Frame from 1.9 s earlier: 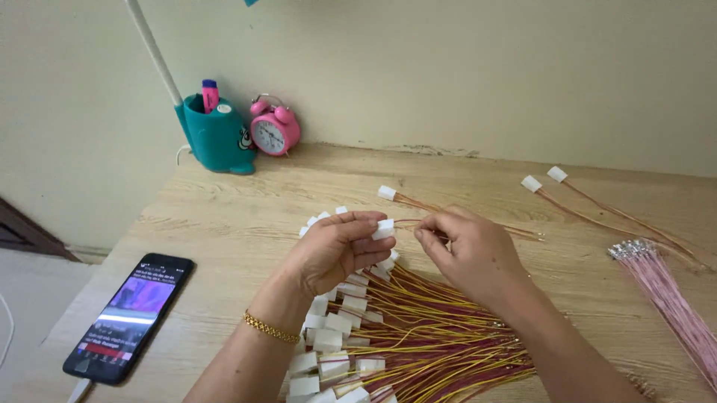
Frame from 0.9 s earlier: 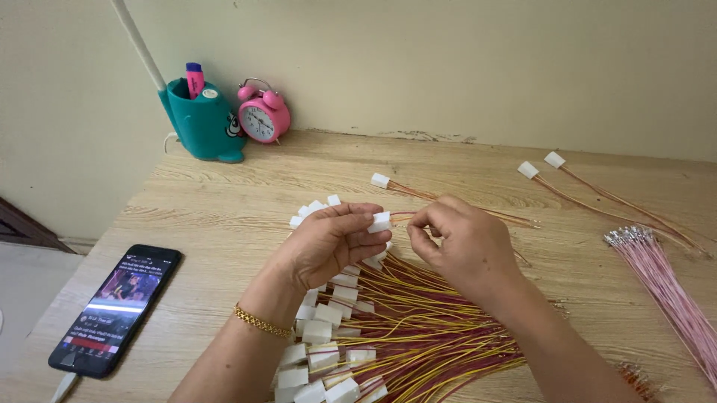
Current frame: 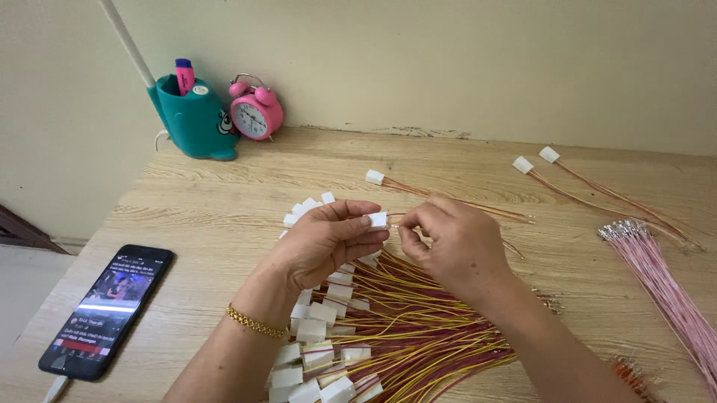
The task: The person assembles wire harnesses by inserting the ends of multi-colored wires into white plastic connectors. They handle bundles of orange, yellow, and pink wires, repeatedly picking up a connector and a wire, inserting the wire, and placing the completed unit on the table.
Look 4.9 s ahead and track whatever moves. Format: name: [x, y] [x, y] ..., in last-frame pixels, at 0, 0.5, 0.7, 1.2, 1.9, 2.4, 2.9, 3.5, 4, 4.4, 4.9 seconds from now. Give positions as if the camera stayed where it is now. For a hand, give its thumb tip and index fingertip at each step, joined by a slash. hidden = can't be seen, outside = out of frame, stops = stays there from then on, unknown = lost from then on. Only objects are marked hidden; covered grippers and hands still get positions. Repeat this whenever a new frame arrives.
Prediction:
white connector with wires: [378, 219] [377, 220] [378, 220] [378, 221] [371, 217] [349, 202] [355, 185] [358, 185] stops
thin pink wire: [400, 226] [399, 226] [401, 224] [405, 210] [404, 224] [430, 204] [426, 204] [427, 203] [430, 205] [440, 208] [440, 208]
left hand: [368, 222]/[375, 211] [368, 221]/[376, 210] [369, 222]/[376, 211] [370, 221]/[376, 211] [365, 219]/[370, 207] [341, 202]/[347, 194] [351, 184]/[353, 175] [354, 186]/[355, 177] [356, 186]/[356, 178] [346, 199]/[349, 188] [346, 200]/[352, 190]
right hand: [408, 227]/[407, 230] [407, 226]/[408, 228] [409, 226]/[410, 231] [398, 229]/[397, 227] [398, 233]/[405, 204] [464, 207]/[455, 202] [458, 216]/[453, 213] [468, 215]/[465, 211] [472, 215]/[470, 210] [471, 212]/[467, 204] [460, 231]/[456, 227]

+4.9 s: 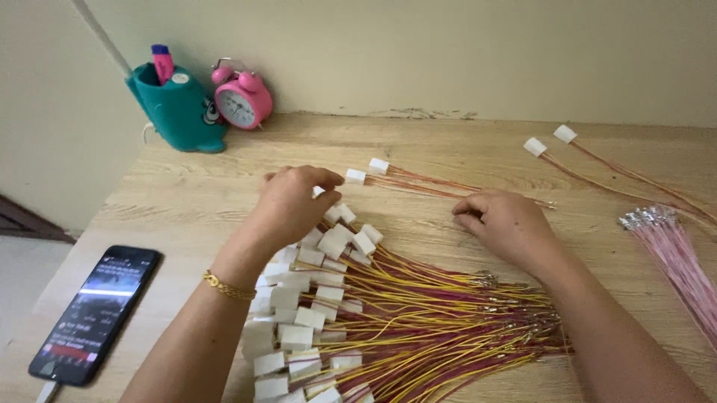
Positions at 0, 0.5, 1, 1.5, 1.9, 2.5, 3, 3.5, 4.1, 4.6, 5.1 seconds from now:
white connector with wires: [371, 234] [371, 234] [365, 236] [353, 203] [347, 203] [348, 219] [322, 207] [333, 209] [332, 210] [342, 214] [343, 213]
left hand: [336, 193]/[342, 182] [332, 215]/[350, 202] [330, 227]/[346, 203] [350, 223]/[353, 191] [343, 218]/[346, 193] [348, 231]/[349, 215] [330, 216]/[328, 200] [339, 218]/[336, 209] [335, 217]/[333, 208] [344, 223]/[340, 210] [344, 222]/[340, 209]
right hand: [460, 223]/[457, 218] [383, 262]/[386, 256] [368, 261]/[373, 255] [428, 268]/[427, 286] [465, 278]/[458, 283] [491, 261]/[487, 262] [527, 266]/[516, 259] [541, 274]/[540, 269] [545, 309]/[544, 290] outside outside

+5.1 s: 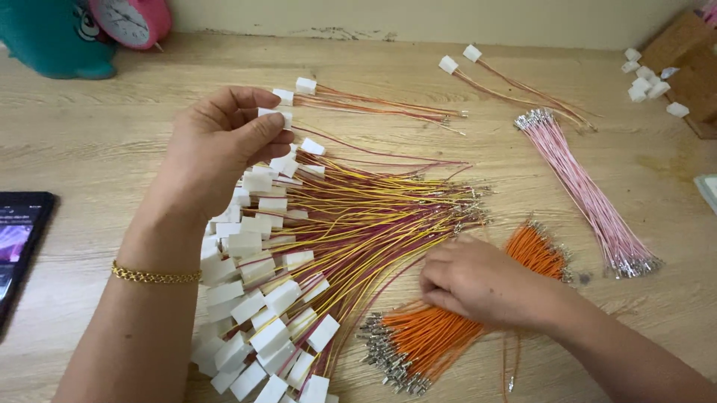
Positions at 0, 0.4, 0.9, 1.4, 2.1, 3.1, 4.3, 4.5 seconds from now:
white connector with wires: [277, 119] [283, 122] [284, 124] [282, 125] [293, 122] [294, 123] [304, 131] [305, 130]
thin orange wire: [419, 301] [437, 243] [420, 300] [414, 305] [395, 126] [414, 85] [342, 121] [342, 121]
left hand: [280, 118]/[274, 104] [281, 123]/[280, 107] [282, 125]/[281, 110] [281, 126]/[280, 111] [282, 126]/[286, 104] [278, 115]/[291, 108] [290, 130]/[300, 118] [290, 130]/[300, 116]
right hand: [424, 303]/[432, 296] [438, 253]/[442, 252] [420, 300]/[425, 295] [416, 306]/[426, 303] [405, 143]/[393, 128] [347, 124]/[344, 125] [353, 127]/[353, 129] [351, 127]/[351, 130]

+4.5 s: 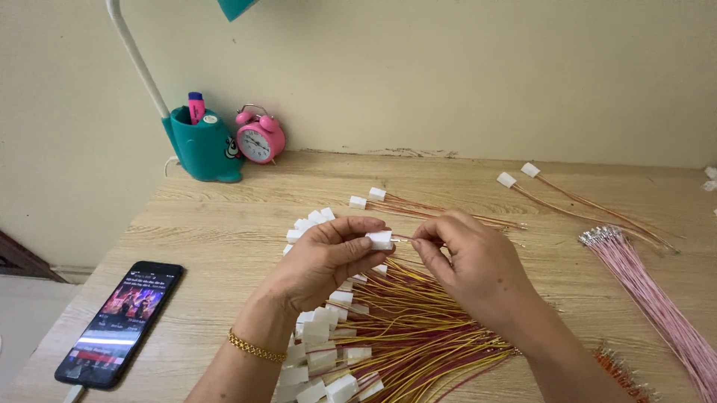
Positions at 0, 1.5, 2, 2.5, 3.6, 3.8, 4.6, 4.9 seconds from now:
white connector with wires: [380, 241] [383, 244] [382, 242] [373, 239] [362, 237] [359, 236] [363, 232] [367, 234]
thin orange wire: [411, 238] [401, 245] [398, 244] [418, 244] [440, 253] stops
thin pink wire: hidden hidden hidden hidden [610, 248] [639, 289] outside [681, 327]
left hand: [368, 240]/[377, 229] [378, 250]/[386, 233] [376, 247]/[385, 230] [371, 244]/[377, 228] [351, 234]/[360, 226] [349, 234]/[360, 224] [352, 230]/[361, 221] [357, 231]/[366, 223]
right hand: [418, 244]/[418, 245] [406, 247]/[412, 249] [404, 248]/[403, 244] [431, 236]/[427, 235] [599, 249]/[605, 260] [620, 241]/[615, 247] outside outside

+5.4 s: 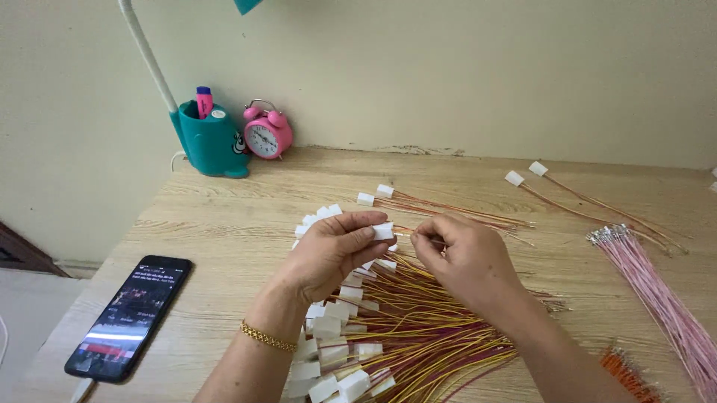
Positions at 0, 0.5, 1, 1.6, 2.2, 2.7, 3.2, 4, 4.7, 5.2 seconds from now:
white connector with wires: [382, 232] [385, 234] [389, 236] [389, 240] [386, 236] [389, 237] [362, 225] [364, 196] [366, 209] [362, 206]
thin orange wire: [404, 229] [406, 231] [407, 233] hidden hidden [427, 238] [440, 236] [439, 213] [440, 223] [434, 219]
thin pink wire: [411, 234] [410, 238] [410, 240] [406, 241] [405, 240] [428, 243] [442, 241] [443, 212] [443, 227] [436, 222]
left hand: [373, 232]/[383, 220] [377, 236]/[386, 221] [381, 239]/[389, 224] [382, 243]/[390, 230] [381, 239]/[389, 224] [381, 239]/[391, 223] [356, 227]/[364, 216] [355, 197]/[366, 188] [356, 208]/[365, 205] [344, 203]/[361, 204]
right hand: [416, 242]/[416, 244] [415, 238]/[414, 245] [415, 244]/[416, 249] [410, 247]/[413, 253] [412, 244]/[409, 244] [412, 247]/[421, 229] [507, 254]/[501, 265] [495, 218]/[496, 217] [503, 236]/[502, 234] [495, 231]/[495, 227]

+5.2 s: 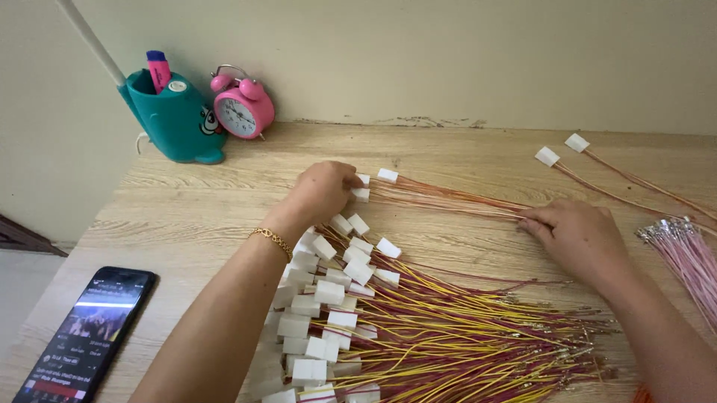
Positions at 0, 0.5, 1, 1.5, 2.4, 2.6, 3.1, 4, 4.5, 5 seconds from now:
left hand: [339, 190]/[360, 189] [338, 189]/[356, 183] [344, 173]/[355, 163] [353, 182]/[356, 173] [350, 184]/[345, 184] [354, 193]/[352, 190] [356, 193]/[356, 194] [356, 193]/[354, 176] stops

